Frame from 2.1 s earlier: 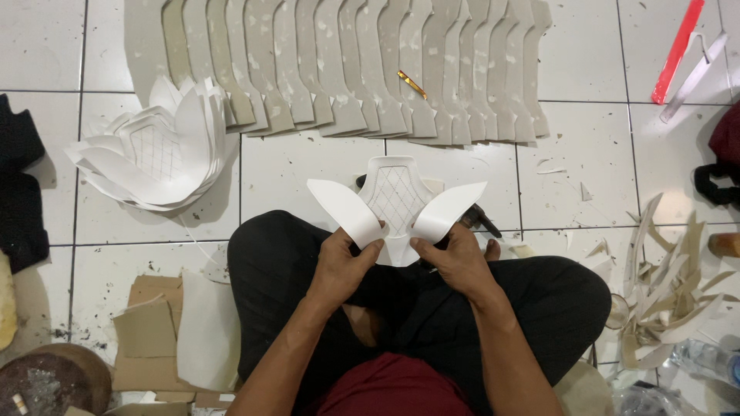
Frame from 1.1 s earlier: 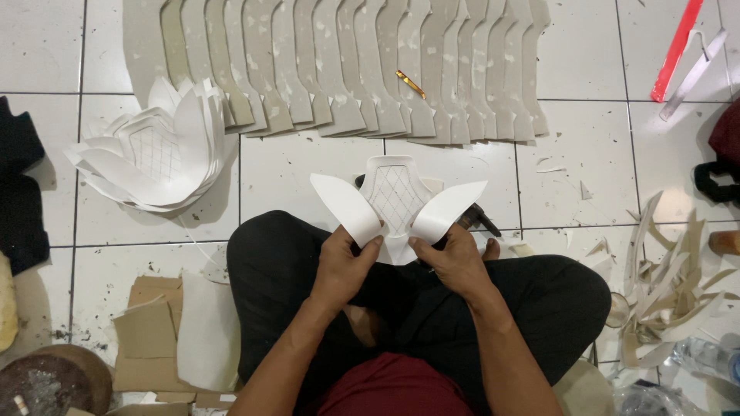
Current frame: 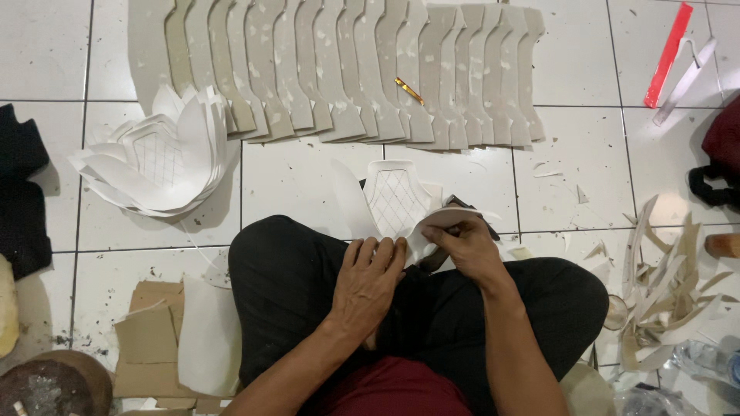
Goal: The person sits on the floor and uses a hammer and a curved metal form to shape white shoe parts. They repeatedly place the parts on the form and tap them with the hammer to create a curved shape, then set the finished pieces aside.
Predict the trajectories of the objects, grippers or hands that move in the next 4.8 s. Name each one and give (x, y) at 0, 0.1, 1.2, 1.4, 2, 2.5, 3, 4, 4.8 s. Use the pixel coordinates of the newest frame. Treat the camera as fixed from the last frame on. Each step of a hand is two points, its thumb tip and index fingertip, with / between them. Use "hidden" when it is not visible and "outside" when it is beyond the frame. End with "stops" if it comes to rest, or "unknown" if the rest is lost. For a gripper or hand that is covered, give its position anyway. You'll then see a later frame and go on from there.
white U-shaped shoe strip: (410, 250) (410, 248) (411, 252) (411, 252) (416, 251) (414, 251) (378, 262) (388, 251) (384, 251)
white quilted shoe panel: (395, 200) (395, 199) (386, 202) (386, 202) (387, 200) (386, 201) (379, 207) (397, 194) (397, 193)
left hand: (405, 265)/(404, 240) (402, 260)/(405, 240) (407, 259)/(404, 240) (407, 260)/(404, 239) (417, 257)/(410, 228) (415, 259)/(410, 228) (351, 227)/(323, 213) (374, 236)/(367, 223) (372, 222)/(364, 217)
right hand: (421, 234)/(422, 224) (421, 239)/(421, 228) (422, 230)/(425, 216) (417, 230)/(422, 218) (416, 221)/(421, 201) (417, 207)/(422, 206) (424, 216)/(430, 202) (395, 256)/(387, 236) (383, 257)/(381, 229)

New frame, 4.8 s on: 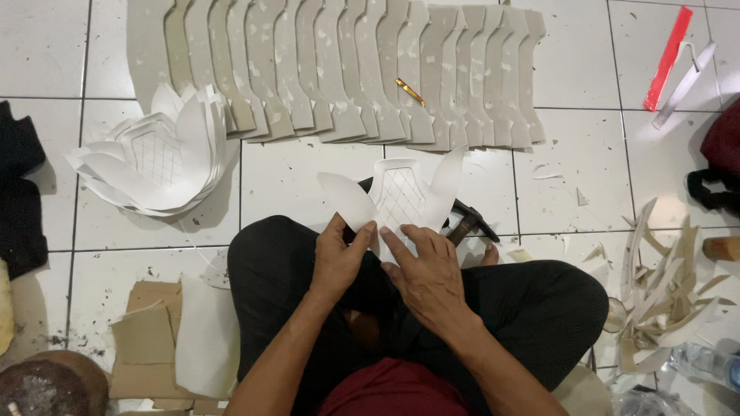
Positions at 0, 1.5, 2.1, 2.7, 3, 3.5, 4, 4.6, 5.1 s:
white quilted shoe panel: (400, 195) (399, 195) (399, 195) (395, 201) (390, 202) (391, 204) (393, 206) (376, 202) (374, 203)
left hand: (374, 224)/(366, 219) (370, 206)/(359, 197) (370, 201)/(363, 201) (365, 206)/(357, 196) (372, 223)/(360, 209) (371, 223)/(360, 210) (371, 225)/(360, 213) (355, 223)/(343, 215) (354, 223)/(342, 215)
right hand: (385, 259)/(383, 231) (376, 260)/(377, 225) (377, 262)/(379, 226) (435, 217)/(436, 207) (431, 201)/(429, 197) (421, 202)/(427, 198) (423, 201)/(432, 189) (453, 220)/(465, 221) (466, 215)/(476, 214)

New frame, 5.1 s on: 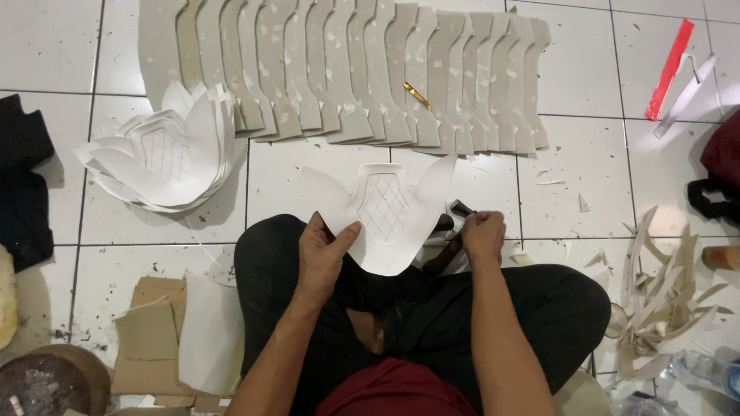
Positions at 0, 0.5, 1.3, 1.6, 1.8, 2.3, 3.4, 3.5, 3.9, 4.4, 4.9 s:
white U-shaped shoe strip: (385, 260) (394, 262) (417, 299) (403, 330) (381, 392) (399, 389) (404, 341) (406, 312) (411, 259) (405, 257) (403, 259)
white quilted shoe panel: (383, 203) (386, 206) (401, 207) (404, 213) (407, 213) (412, 208) (402, 203) (402, 203) (402, 203) (402, 203) (408, 200)
dark hammer: (460, 228) (481, 226) stops
left hand: (363, 223)/(350, 214) (360, 221)/(328, 200) (402, 208)/(402, 192) (402, 210)/(398, 194) (405, 208)/(407, 187) (416, 199)/(417, 176) (381, 316)/(386, 300) (385, 294)/(389, 279) (394, 255)/(385, 236) (387, 244)/(384, 237) (390, 240)/(384, 246)
right hand: (470, 218)/(479, 217) (425, 205)/(428, 204) (433, 295)/(410, 290) (415, 367)/(407, 363) (410, 370)/(418, 378) (426, 362)/(423, 365) (452, 301)/(438, 280) (438, 301)/(431, 277) (431, 250)/(429, 235) (421, 248)/(423, 235) (419, 250)/(419, 237)

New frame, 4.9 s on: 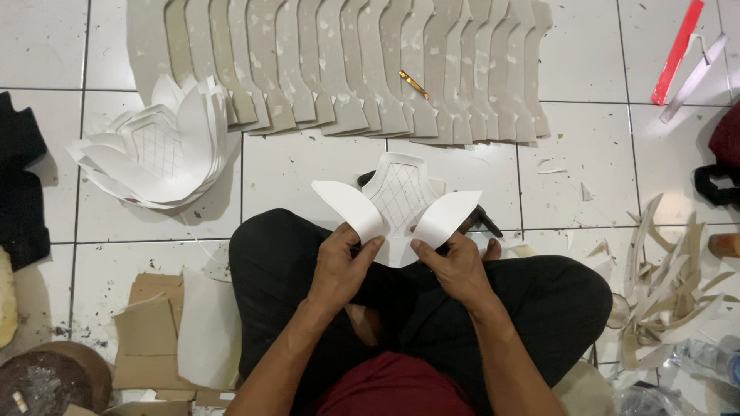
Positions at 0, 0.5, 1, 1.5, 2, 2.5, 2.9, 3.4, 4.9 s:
white U-shaped shoe strip: (398, 252) (398, 251) (398, 249) (398, 249) (397, 249) (397, 249) (399, 249) (412, 245) (415, 244)
left hand: (384, 234)/(379, 240) (383, 237)/(380, 236) (382, 235)/(378, 235) (380, 234)/(378, 232) (381, 233)/(378, 232) (381, 236)/(370, 222) (381, 241)/(377, 224) (399, 252)/(405, 237) (405, 253)/(407, 233)
right hand: (414, 243)/(415, 229) (415, 243)/(417, 226) (415, 241)/(418, 223) (415, 241)/(419, 223) (417, 240)/(420, 222) (415, 239)/(421, 220) (416, 241)/(423, 220) (433, 228)/(438, 209) (424, 223)/(428, 207)

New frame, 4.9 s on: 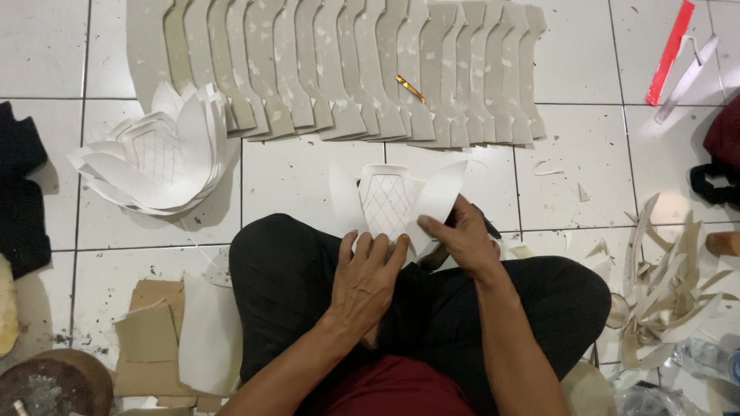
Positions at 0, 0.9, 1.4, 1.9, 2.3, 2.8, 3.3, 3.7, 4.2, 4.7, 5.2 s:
white U-shaped shoe strip: (414, 247) (411, 249) (415, 248) (399, 255) (400, 246) (389, 245) (387, 245) stops
white quilted shoe panel: (386, 201) (385, 201) (387, 201) (387, 200) (396, 193) (397, 189) (394, 189) (392, 189) (393, 189) (393, 190) (405, 197)
left hand: (404, 256)/(405, 236) (405, 252)/(405, 235) (410, 255)/(407, 231) (389, 248)/(381, 223) (373, 225)/(358, 214) (377, 231)/(368, 216) (375, 225)/(365, 217) (379, 220)/(366, 207) (369, 217)/(358, 203) (367, 214)/(357, 202) (378, 210)/(364, 209)
right hand: (422, 226)/(426, 210) (424, 217)/(430, 210) (416, 224)/(424, 222) (425, 200)/(428, 206) (441, 193)/(452, 180) (401, 233)/(397, 223) (400, 240)/(391, 224) (393, 248)/(383, 228) (393, 249)/(383, 227) (393, 250)/(383, 228) (393, 258)/(391, 236)

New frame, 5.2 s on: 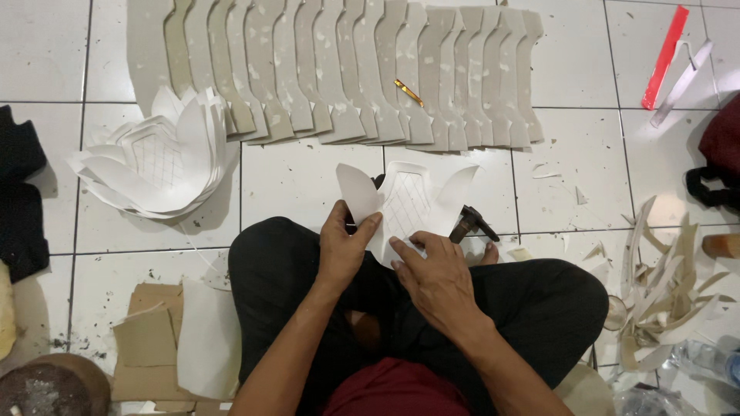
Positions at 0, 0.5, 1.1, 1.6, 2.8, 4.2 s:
white quilted shoe panel: (407, 201) (407, 200) (407, 198) (409, 196) (387, 209) (375, 202)
left hand: (379, 214)/(366, 213) (377, 211)/(365, 205) (375, 206)/(365, 198) (376, 205)/(362, 204) (363, 210)/(356, 205) (356, 224)/(342, 213)
right hand: (394, 261)/(392, 240) (383, 256)/(385, 227) (385, 255)/(385, 226) (386, 255)/(386, 228) (425, 210)/(426, 204) (458, 233)/(474, 215)

